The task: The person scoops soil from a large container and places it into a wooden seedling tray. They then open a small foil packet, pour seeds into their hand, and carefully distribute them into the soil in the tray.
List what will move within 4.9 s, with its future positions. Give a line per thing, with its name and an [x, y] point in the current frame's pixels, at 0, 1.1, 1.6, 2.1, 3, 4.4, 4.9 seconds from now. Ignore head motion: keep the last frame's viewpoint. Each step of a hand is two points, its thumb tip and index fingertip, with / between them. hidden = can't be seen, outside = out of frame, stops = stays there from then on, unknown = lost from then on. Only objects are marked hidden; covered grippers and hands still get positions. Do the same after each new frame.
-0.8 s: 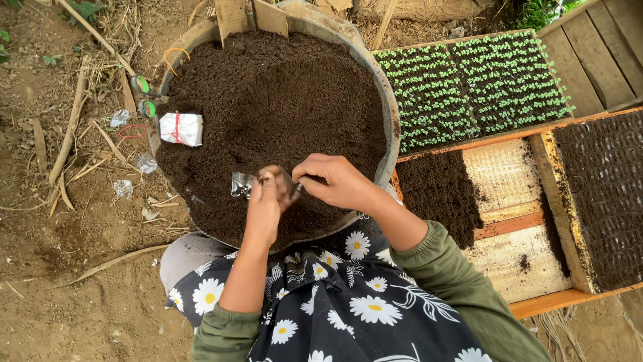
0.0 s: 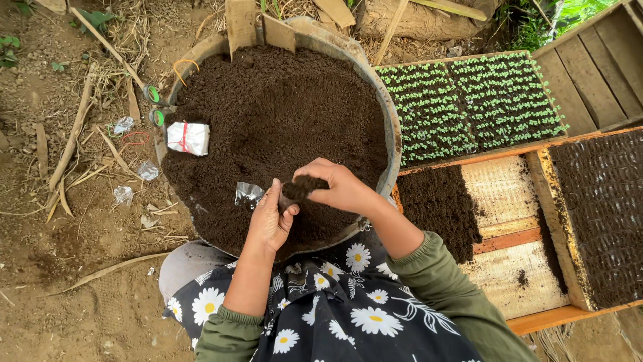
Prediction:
small clear plastic seedling bag: [289, 197] [489, 236] [479, 252] hidden hidden hidden hidden
small clear plastic seedling bag: hidden [250, 196] [253, 193] [256, 191] [278, 189] [292, 200] hidden
left hand: [276, 181]/[287, 187] [244, 189]/[249, 185] unknown
right hand: [308, 193]/[293, 176] [480, 238]/[479, 235] [481, 257]/[478, 244] [471, 225]/[471, 219] [287, 190]/[293, 160] [333, 167]/[347, 159] [315, 146]/[302, 155]

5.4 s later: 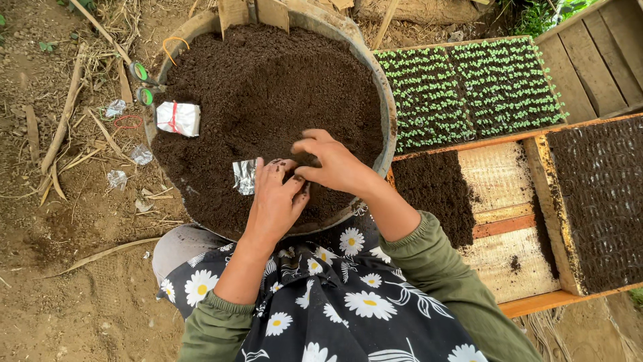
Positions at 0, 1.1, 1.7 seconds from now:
small clear plastic seedling bag: hidden [289, 186] [315, 215]
left hand: [303, 186]/[303, 178] [282, 168]/[293, 177] [308, 183]/[326, 201]
right hand: [301, 169]/[292, 149] [302, 184]/[290, 167] [320, 222]/[295, 205]

